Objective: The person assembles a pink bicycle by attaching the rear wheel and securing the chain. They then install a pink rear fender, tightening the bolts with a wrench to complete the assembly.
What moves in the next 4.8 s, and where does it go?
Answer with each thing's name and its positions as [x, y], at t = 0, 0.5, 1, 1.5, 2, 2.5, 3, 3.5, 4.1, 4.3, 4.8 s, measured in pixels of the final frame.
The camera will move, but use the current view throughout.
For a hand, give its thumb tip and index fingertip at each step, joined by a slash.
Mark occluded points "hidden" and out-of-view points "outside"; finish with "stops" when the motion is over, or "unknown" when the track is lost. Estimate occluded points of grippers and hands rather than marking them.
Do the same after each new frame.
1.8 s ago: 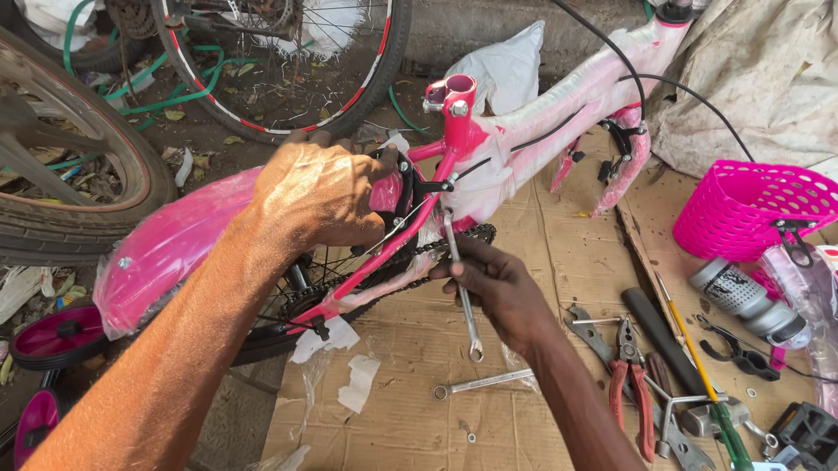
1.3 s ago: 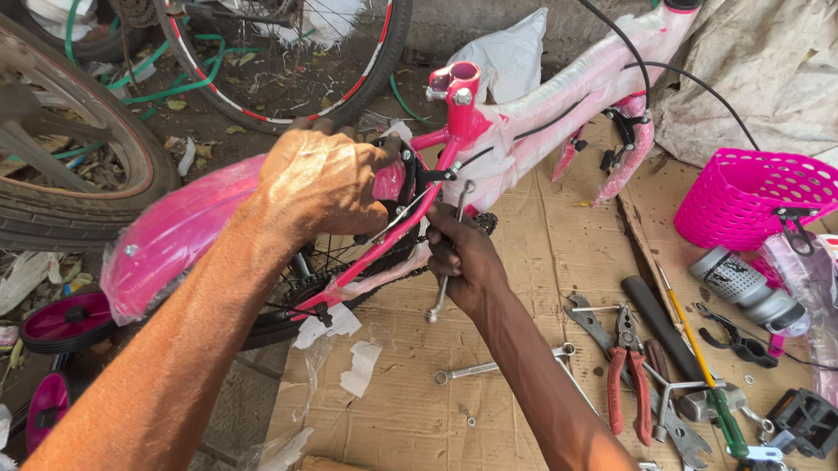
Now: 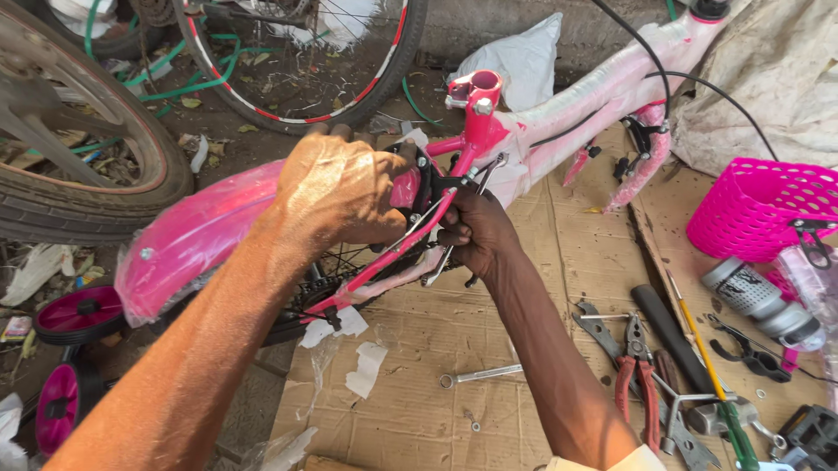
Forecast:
silver combination wrench: [465, 220] [476, 292] [455, 289] [444, 270] [450, 277] [514, 236] [435, 270] [491, 263] [514, 234] [511, 243] [452, 261]
left hand: [391, 217]/[390, 173] [387, 212]/[387, 175] [388, 216]/[394, 172] [394, 226]/[385, 177] stops
right hand: [443, 189]/[449, 196] [471, 272]/[458, 248] [458, 263]/[449, 250] [431, 234]/[429, 209] [440, 240]/[432, 212] [469, 217]/[457, 206] [429, 246]/[427, 208] [460, 223]/[450, 213] [472, 209]/[464, 201] [477, 216]/[466, 203] [454, 239]/[450, 203]

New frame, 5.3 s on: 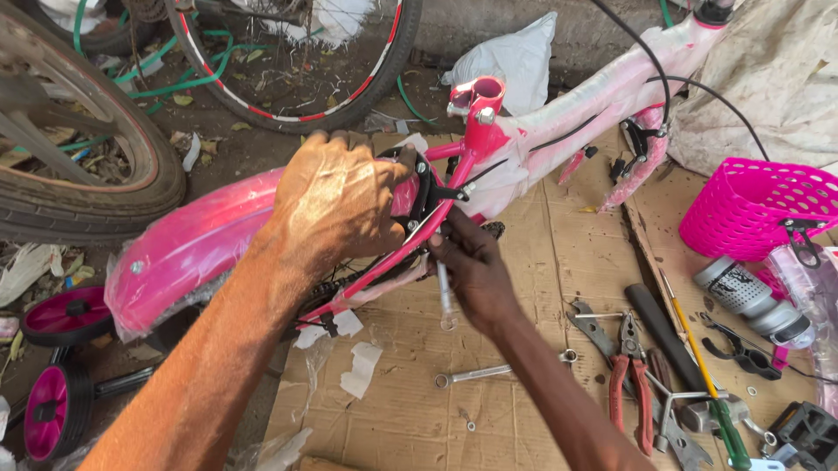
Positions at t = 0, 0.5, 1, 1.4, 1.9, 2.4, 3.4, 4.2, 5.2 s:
silver combination wrench: [443, 272] [448, 264] [520, 232] [431, 271] [497, 257] [435, 277] [538, 211] [528, 218] [468, 256]
left hand: [399, 236]/[390, 183] [397, 230]/[390, 175] [394, 230]/[393, 185] [396, 236]/[390, 184] [390, 229]/[391, 187] [398, 237]/[392, 187] [394, 236]/[381, 191] [397, 231]/[387, 187] [387, 223]/[380, 178]
right hand: [435, 246]/[434, 206] [436, 251]/[434, 203] [491, 215]/[475, 193] [428, 257]/[435, 212] [470, 233]/[464, 205] [442, 258]/[443, 215] [490, 200]/[472, 188] [487, 205]/[466, 193] [457, 243]/[462, 199]

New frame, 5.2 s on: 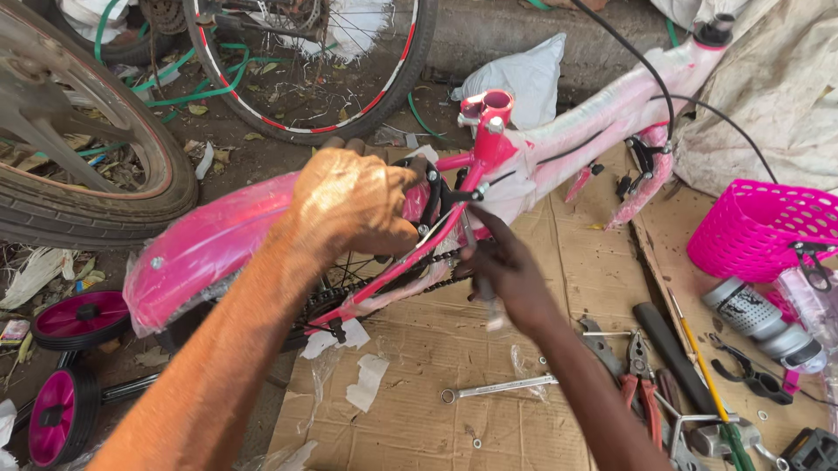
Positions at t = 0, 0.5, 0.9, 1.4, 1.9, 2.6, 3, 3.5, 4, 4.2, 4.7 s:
silver combination wrench: [481, 268] [469, 259] [463, 254] [457, 259] [465, 250] [469, 270] [530, 226] [459, 279] [483, 279] [467, 286] [503, 272]
left hand: [401, 234]/[394, 191] [392, 237]/[349, 197] [394, 218]/[364, 179] [419, 248]/[378, 188] [397, 244]/[380, 201] [396, 242]/[384, 199] [397, 232]/[383, 196] [390, 226]/[381, 206] [392, 231]/[382, 209] [389, 229]/[383, 209] [395, 235]/[386, 212]
right hand: [469, 255]/[474, 212] [434, 240]/[431, 215] [429, 235]/[426, 206] [433, 230]/[433, 200] [461, 252]/[466, 227] [461, 253]/[453, 219] [496, 215]/[477, 203] [454, 254]/[445, 219] [468, 249]/[456, 227] [460, 256]/[450, 225] [479, 246]/[466, 226]

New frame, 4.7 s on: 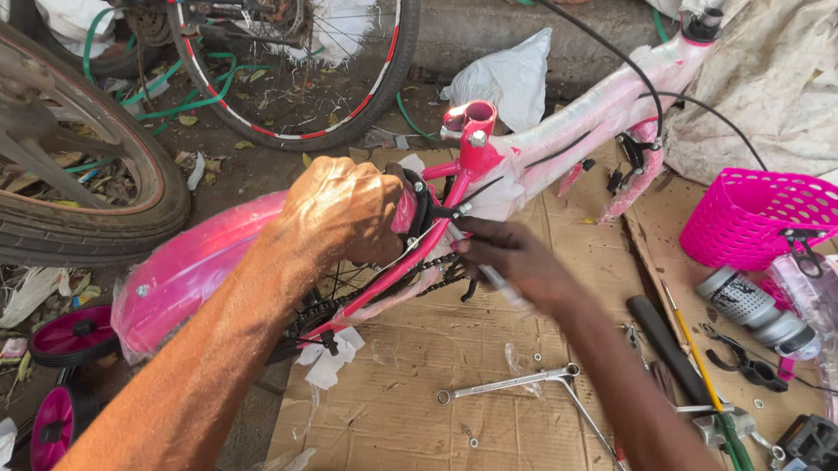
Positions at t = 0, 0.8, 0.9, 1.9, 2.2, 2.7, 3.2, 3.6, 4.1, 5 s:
silver combination wrench: [490, 271] [502, 265] [462, 292] [456, 290] [464, 289] [515, 249] [461, 283] [480, 276] [529, 236] [444, 293]
left hand: [377, 237]/[367, 214] [379, 239]/[367, 214] [378, 237]/[364, 213] [379, 240]/[395, 174] [384, 243]/[383, 214] [393, 241]/[392, 215] [403, 240]/[404, 193] [416, 252]/[399, 201] [435, 272]/[396, 219] [405, 246]/[399, 201]
right hand: [463, 246]/[452, 225] [469, 237]/[457, 218] [443, 252]/[438, 225] [437, 254]/[431, 224] [442, 248]/[432, 219] [473, 222]/[472, 233] [445, 247]/[436, 224] [452, 234]/[442, 232] [482, 218]/[471, 224] [433, 250]/[419, 229]

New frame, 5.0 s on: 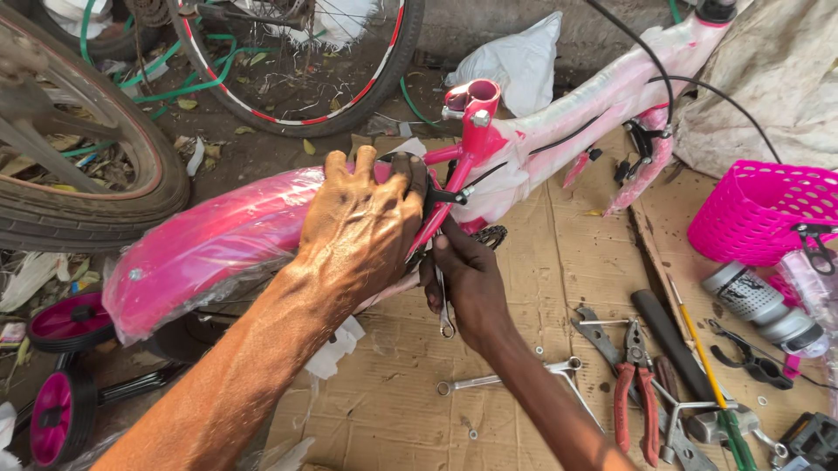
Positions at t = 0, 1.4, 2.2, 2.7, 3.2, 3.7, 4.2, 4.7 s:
silver combination wrench: [441, 281] [499, 363] [449, 401] stops
Y-shaped socket wrench: [678, 406] [678, 406] [678, 406] [601, 373] [513, 336] [448, 295] [437, 277] [409, 290]
yellow screwdriver with green handle: [710, 374] [710, 374] [710, 374] [724, 401] outside stops
left hand: [403, 235]/[397, 188] [403, 223]/[400, 156] [386, 246]/[359, 240] [380, 238]/[364, 236] [391, 243]/[390, 243] [374, 238]/[388, 237] [370, 234]/[387, 237] [355, 230]/[383, 244]
right hand: [432, 240]/[418, 219] [501, 362]/[498, 345] [653, 405]/[670, 369] [715, 375]/[737, 386] [608, 317]/[498, 317] [437, 285]/[426, 269] [415, 276]/[407, 247] [396, 280]/[392, 270]

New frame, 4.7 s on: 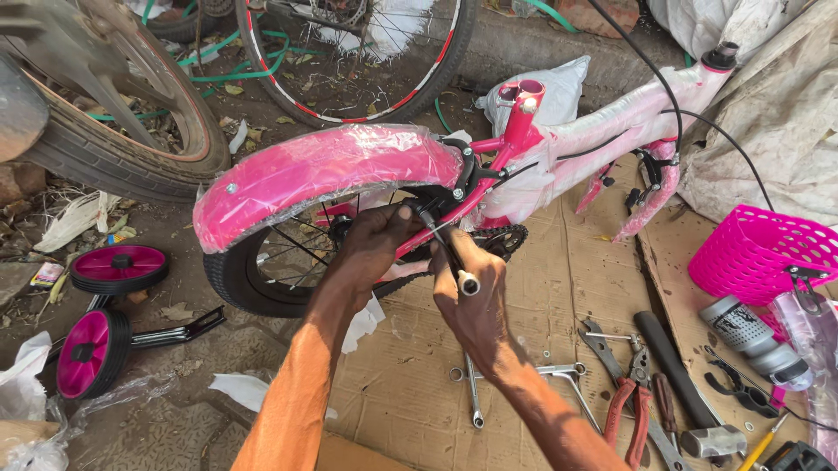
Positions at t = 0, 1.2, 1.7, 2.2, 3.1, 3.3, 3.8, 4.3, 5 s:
Y-shaped socket wrench: [453, 259] [472, 255] [486, 233] [482, 243] [493, 254] [490, 255] [497, 260] [482, 252] [442, 266]
left hand: [406, 209]/[426, 225] [415, 197]/[435, 209] [416, 196]/[436, 211] [419, 194]/[437, 209] [421, 196]/[437, 211] [423, 198]/[437, 212] [425, 198]/[440, 214] [423, 197]/[442, 214] [404, 199]/[427, 209]
right hand: [442, 251]/[439, 243] [447, 238]/[441, 241] [454, 238]/[450, 237] [449, 249]/[444, 242] [476, 255]/[460, 217] [466, 250]/[462, 221] [473, 235]/[469, 249] [463, 243]/[462, 222] [432, 260]/[438, 246]

